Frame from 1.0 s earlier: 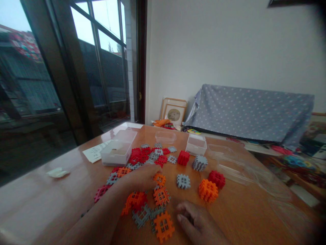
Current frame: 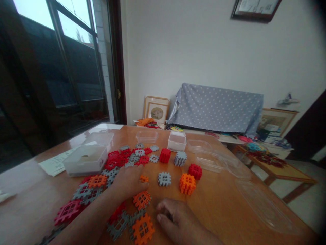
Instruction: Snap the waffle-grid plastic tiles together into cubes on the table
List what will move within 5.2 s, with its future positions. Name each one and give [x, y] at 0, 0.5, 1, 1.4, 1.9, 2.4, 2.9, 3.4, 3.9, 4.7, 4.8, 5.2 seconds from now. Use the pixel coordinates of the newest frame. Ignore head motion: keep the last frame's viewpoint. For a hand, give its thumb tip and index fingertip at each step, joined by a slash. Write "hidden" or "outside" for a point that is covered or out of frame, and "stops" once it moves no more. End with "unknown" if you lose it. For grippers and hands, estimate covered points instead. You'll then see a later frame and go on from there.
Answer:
orange waffle tile: [144, 180] [147, 175] [165, 184] [165, 183] [165, 181] [165, 180] [164, 175] [161, 171] [159, 168] [191, 177] stops
left hand: [147, 184]/[143, 174] [146, 173]/[148, 167] [160, 186]/[163, 174] [159, 193]/[165, 175] [160, 192]/[164, 176] [160, 188]/[162, 175] [161, 183]/[159, 171] [157, 178]/[157, 167] [154, 175]/[153, 164] [188, 185]/[185, 172] stops
right hand: [162, 219]/[159, 218] [160, 211]/[159, 213] [168, 188]/[169, 199] [171, 187]/[171, 199] [172, 185]/[171, 198] [174, 183]/[170, 193] [166, 191]/[162, 195] [165, 193]/[162, 197] [161, 201]/[158, 205] [162, 216]/[155, 219] stops

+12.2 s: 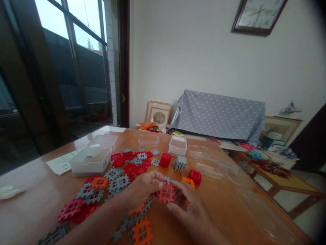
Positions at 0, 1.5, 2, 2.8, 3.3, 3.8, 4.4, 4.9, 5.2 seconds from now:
red waffle tile: [166, 193] [202, 169] [197, 172] stops
left hand: [164, 183]/[164, 182] [156, 174]/[155, 177] [156, 176]/[156, 179] [157, 177]/[157, 180] [157, 176]/[156, 180] [155, 176]/[154, 179] [149, 171]/[148, 173] [162, 186]/[164, 176] [175, 195]/[178, 173]
right hand: [171, 204]/[170, 183] [203, 173]/[203, 167] [199, 176]/[199, 170] [204, 175]/[202, 172] [201, 174]/[199, 171] [205, 173]/[204, 169] [190, 194]/[191, 191] [190, 205]/[187, 192] [189, 203]/[185, 189]

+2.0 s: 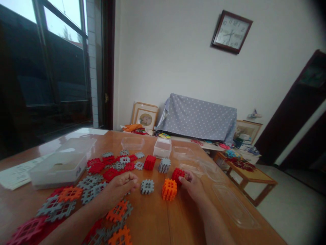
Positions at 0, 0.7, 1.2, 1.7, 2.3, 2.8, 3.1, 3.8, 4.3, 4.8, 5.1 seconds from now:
left hand: [138, 180]/[138, 184] [139, 182]/[139, 185] [139, 181]/[139, 185] [137, 181]/[136, 184] [131, 176]/[130, 179] [145, 190]/[147, 180] [157, 199]/[161, 176] [168, 208]/[173, 176] [154, 193]/[162, 178] [141, 161]/[141, 160] [139, 166]/[139, 164]
right hand: [181, 177]/[182, 171] [186, 175]/[185, 173] [183, 175]/[182, 172] [187, 174]/[187, 170] [172, 195]/[174, 193] [172, 206]/[170, 194] [171, 205]/[168, 192] [167, 209]/[161, 193] [171, 209]/[169, 196] [172, 209]/[170, 191] [171, 208]/[168, 194]

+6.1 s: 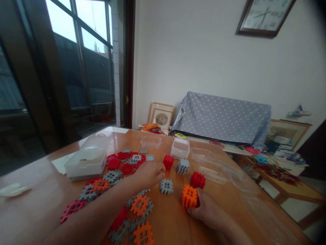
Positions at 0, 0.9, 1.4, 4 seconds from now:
stack of orange waffle tiles: [188, 193] [187, 187] [164, 168] [156, 162]
left hand: [160, 173]/[162, 174] [154, 171]/[153, 170] [146, 178]/[155, 166] [152, 171]/[155, 154]

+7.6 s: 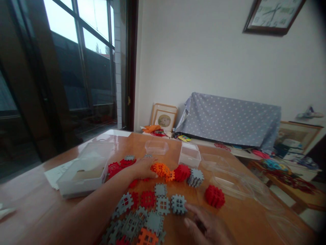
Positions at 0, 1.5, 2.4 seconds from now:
left hand: [156, 178]/[157, 160] [157, 177]/[155, 169] [152, 177]/[152, 171]

